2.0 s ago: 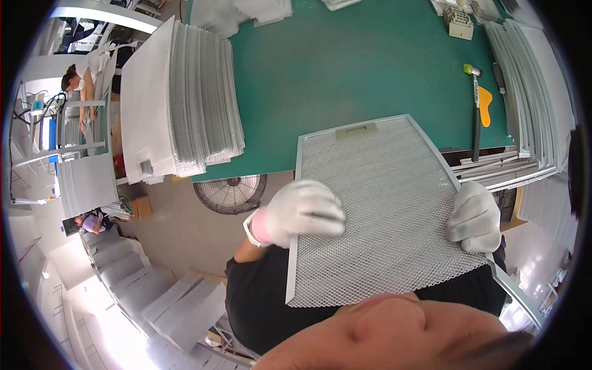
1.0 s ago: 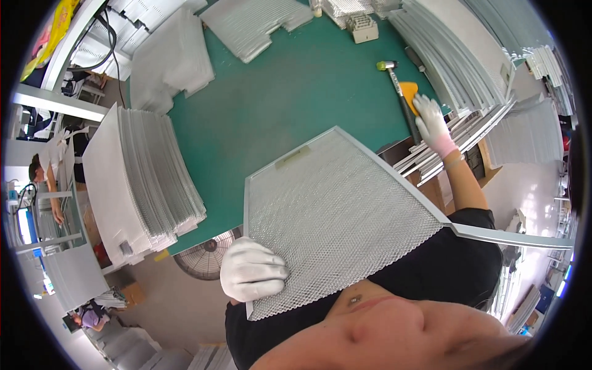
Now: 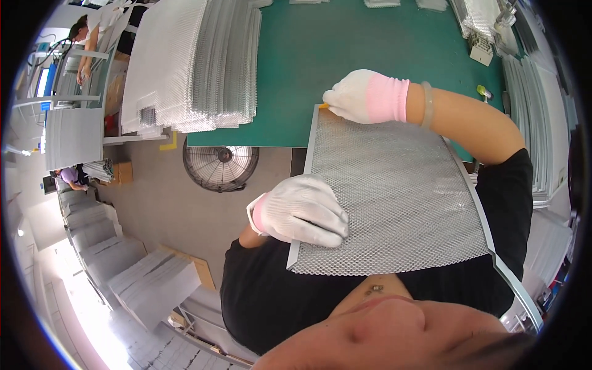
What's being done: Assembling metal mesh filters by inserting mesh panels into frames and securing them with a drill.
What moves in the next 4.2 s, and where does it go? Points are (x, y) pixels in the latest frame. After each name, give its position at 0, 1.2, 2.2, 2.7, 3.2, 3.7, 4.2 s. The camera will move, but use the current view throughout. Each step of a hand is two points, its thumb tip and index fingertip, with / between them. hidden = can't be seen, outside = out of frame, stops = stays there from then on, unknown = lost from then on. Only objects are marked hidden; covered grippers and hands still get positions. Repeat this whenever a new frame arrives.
framed metal mesh filter: (393, 194) (395, 189) (398, 191) (398, 183) (417, 126) (406, 71) (396, 59)
orange plastic scraper: (325, 105) (349, 119) (322, 110) (370, 83) (467, 117) stops
left hand: (321, 240)/(333, 242) (329, 234)/(342, 232) (328, 235)/(338, 234) (315, 235)/(334, 217) (334, 150)/(331, 130) (327, 71)/(326, 59) (301, 25)/(299, 8)
right hand: (337, 108)/(347, 102) (368, 122)/(369, 115) (349, 119)/(345, 117) (391, 87)/(395, 83) (498, 163)/(497, 93) (491, 70)/(524, 56) (504, 55)/(493, 10)

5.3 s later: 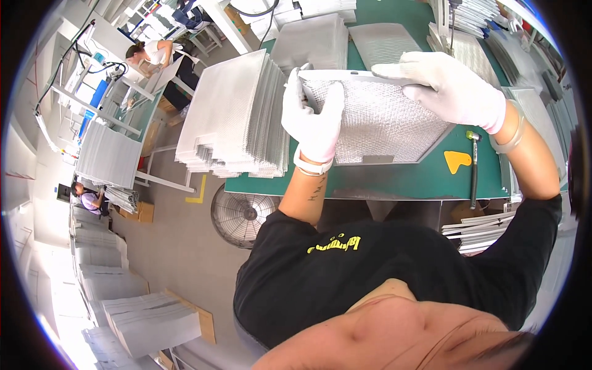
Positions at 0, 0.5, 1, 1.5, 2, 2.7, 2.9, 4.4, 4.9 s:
framed metal mesh filter: (379, 118) (373, 119) (365, 122) (362, 133) (367, 112) (353, 114) (353, 113) (358, 107) (362, 103)
green-tipped mallet: (475, 168) (475, 168) (475, 168) (475, 168) (477, 150) (497, 151) (531, 108) (470, 156) (470, 156)
power drill with gray screw feeder: (448, 14) (448, 14) (448, 14) hidden hidden hidden hidden hidden (450, 48)
left hand: (333, 84)/(305, 68) (307, 88)/(296, 70) (308, 93)/(294, 79) (332, 97)/(321, 79) (343, 66)/(339, 47) (449, 142)/(458, 114) (447, 119)/(438, 75) (450, 130)/(437, 128) (448, 121)/(445, 114)
right hand: (415, 91)/(381, 71) (414, 89)/(386, 71) (348, 93)/(318, 77) (380, 97)/(338, 76) (469, 166)/(476, 150) (497, 178)/(498, 152) (533, 154)/(537, 120) unknown

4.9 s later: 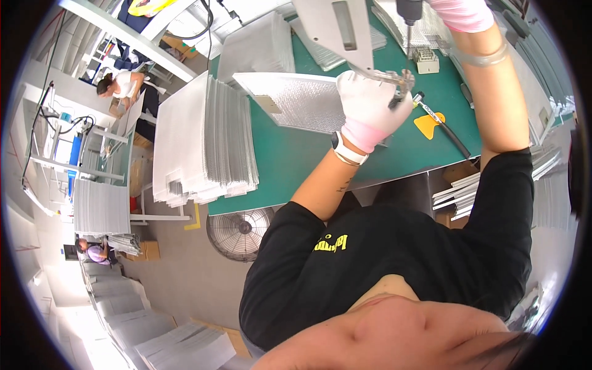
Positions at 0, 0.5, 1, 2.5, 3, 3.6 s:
framed metal mesh filter: (305, 102) (296, 102) (299, 100) (341, 173) (389, 193) (399, 194)
power drill with gray screw feeder: (365, 18) (326, 26) (343, 37) (354, 49) (328, 104) (334, 137)
left hand: (403, 93)/(397, 87) (402, 95)/(395, 95) (409, 101)/(401, 88) (319, 170)/(305, 150) (373, 189)/(363, 179) (381, 196)/(379, 178)

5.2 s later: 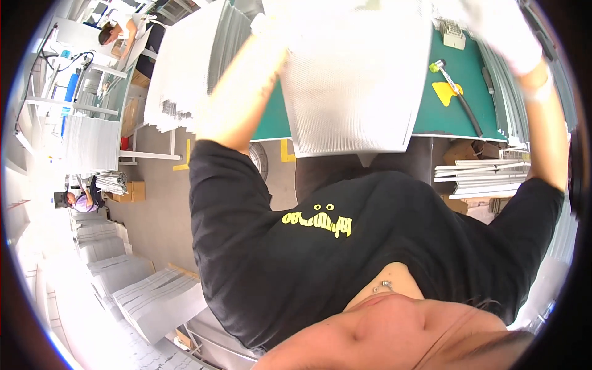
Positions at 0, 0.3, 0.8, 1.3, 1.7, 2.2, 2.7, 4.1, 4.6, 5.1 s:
framed metal mesh filter: (356, 79) (424, 121) (557, 81) (541, 85) stops
notched metal mesh sheet: (180, 65) (180, 65) (180, 65) (187, 54) (192, 54) (147, 57) (334, 68) (344, 76) stops
left hand: (362, 2)/outside (379, 104)/(389, 64) (210, 84)/(187, 80) (168, 89)/(159, 81) (171, 97)/(160, 90) (125, 108)/(127, 104) (359, 142)/(339, 115) (346, 107)/(333, 82) unknown
right hand: outside (479, 129)/(482, 77) unknown

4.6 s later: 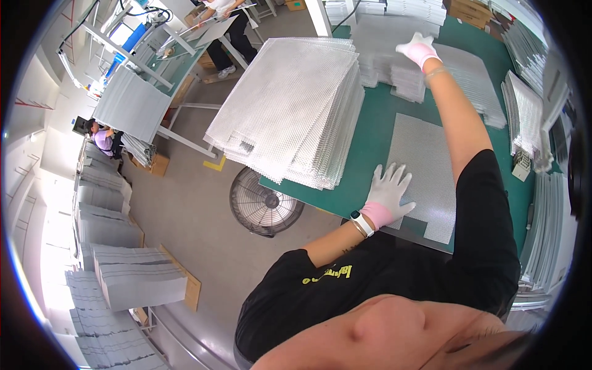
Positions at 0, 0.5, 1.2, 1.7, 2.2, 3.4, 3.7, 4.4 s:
notched metal mesh sheet: (390, 46) (391, 46) (392, 48) (393, 46) (389, 43) (434, 154) (424, 164) (424, 178)
right hand: (401, 46)/(417, 35) (406, 48)/(422, 37) (409, 28)/(413, 29) (405, 32)/(418, 20) (416, 25)/(415, 21) (472, 195)/(475, 179) (464, 205)/(468, 188) (463, 208)/(466, 188)

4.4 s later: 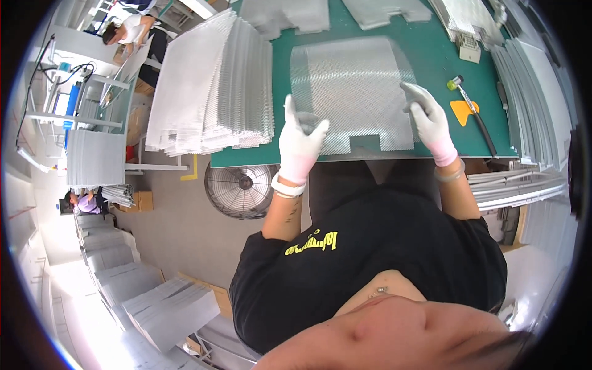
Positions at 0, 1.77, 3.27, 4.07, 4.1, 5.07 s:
notched metal mesh sheet: (384, 9) (384, 9) outside outside outside (307, 77)
left hand: (323, 123)/(289, 99) (327, 131)/(305, 108) (337, 127)/(322, 101) (337, 126)/(323, 99) (337, 125)/(323, 98) (312, 130)/(307, 113)
right hand: (412, 106)/(405, 86) (397, 104)/(399, 90) (367, 14)/(381, 5) outside outside (402, 105)/(413, 70)

